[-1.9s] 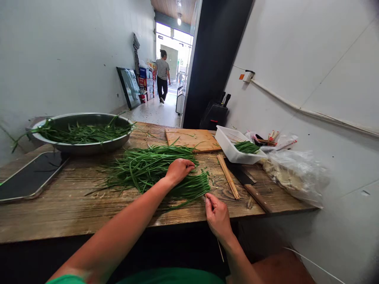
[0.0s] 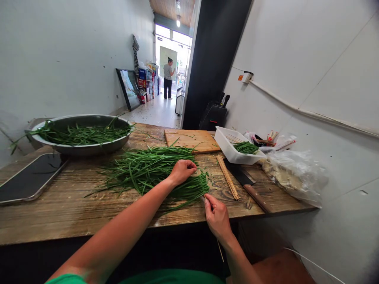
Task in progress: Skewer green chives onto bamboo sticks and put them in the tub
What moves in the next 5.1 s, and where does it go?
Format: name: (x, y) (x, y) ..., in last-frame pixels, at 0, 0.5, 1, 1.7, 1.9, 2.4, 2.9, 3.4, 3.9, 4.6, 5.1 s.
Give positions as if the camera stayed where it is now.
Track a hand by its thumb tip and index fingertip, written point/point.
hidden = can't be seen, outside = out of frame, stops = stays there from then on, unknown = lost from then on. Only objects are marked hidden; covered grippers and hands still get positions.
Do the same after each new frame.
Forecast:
left hand: (195, 170)/(197, 170) (196, 170)/(197, 171) (196, 171)/(197, 171) (194, 169)/(197, 171) (190, 168)/(191, 169) (195, 170)/(196, 170) (197, 170)/(197, 171) (197, 170)/(198, 171) (194, 166)/(195, 167) (186, 168)/(185, 171) (195, 169)/(196, 169)

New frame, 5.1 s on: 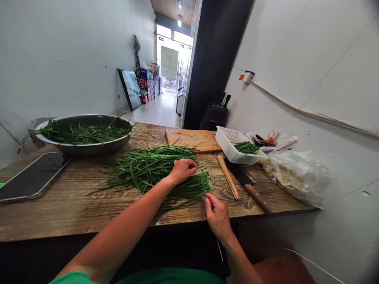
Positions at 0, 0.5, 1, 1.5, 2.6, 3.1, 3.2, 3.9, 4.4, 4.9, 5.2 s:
left hand: (196, 168)/(197, 168) (197, 169)/(198, 170) (196, 173)/(200, 173) (184, 169)/(184, 171) (196, 169)/(197, 169) (198, 170)/(199, 169) (198, 171)/(199, 169) (198, 170)/(199, 171) (199, 174)/(200, 175) (187, 174)/(187, 174) (187, 176)/(186, 176)

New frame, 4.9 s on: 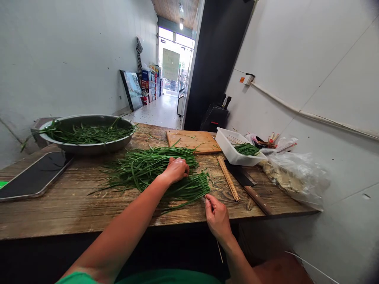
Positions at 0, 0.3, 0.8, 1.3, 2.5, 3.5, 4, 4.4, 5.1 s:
left hand: (187, 175)/(187, 175) (187, 176)/(187, 177) (195, 170)/(197, 170) (199, 169)/(199, 170) (195, 170)/(197, 172) (188, 172)/(188, 172) (191, 167)/(192, 168) (195, 170)/(198, 170) (196, 171)/(199, 172)

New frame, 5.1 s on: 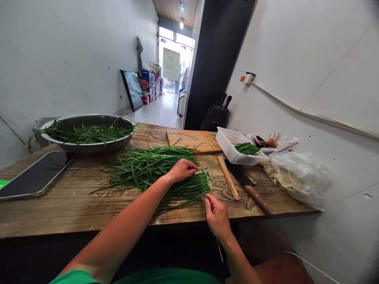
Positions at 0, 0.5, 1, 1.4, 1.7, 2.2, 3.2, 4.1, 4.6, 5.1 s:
left hand: (196, 171)/(199, 171) (191, 170)/(198, 171) (188, 173)/(188, 174) (187, 169)/(186, 173) (195, 167)/(193, 169) (195, 169)/(197, 170) (196, 171)/(199, 172) (190, 170)/(192, 171) (193, 169)/(194, 169) (194, 169)/(199, 167)

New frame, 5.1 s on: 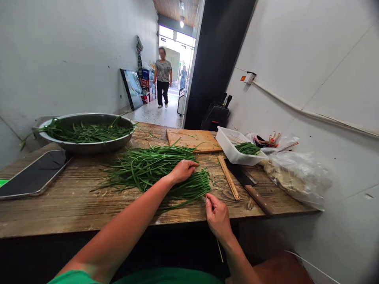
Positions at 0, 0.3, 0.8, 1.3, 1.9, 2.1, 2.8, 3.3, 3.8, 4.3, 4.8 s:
left hand: (195, 168)/(199, 167) (197, 169)/(198, 171) (198, 171)/(200, 171) (190, 167)/(192, 167) (190, 167)/(189, 169) (192, 168)/(194, 166) (193, 166)/(196, 167) (193, 164)/(195, 165) (193, 166)/(197, 166) (196, 169)/(196, 169) (194, 165)/(196, 164)

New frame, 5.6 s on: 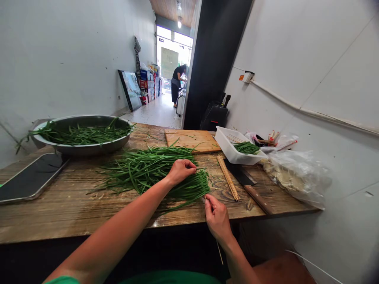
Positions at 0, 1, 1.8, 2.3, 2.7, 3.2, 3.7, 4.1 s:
left hand: (195, 170)/(196, 169) (196, 171)/(196, 171) (188, 171)/(188, 171) (187, 169)/(188, 171) (192, 170)/(195, 167) (192, 166)/(194, 167) (194, 169)/(194, 170) (194, 169)/(197, 169)

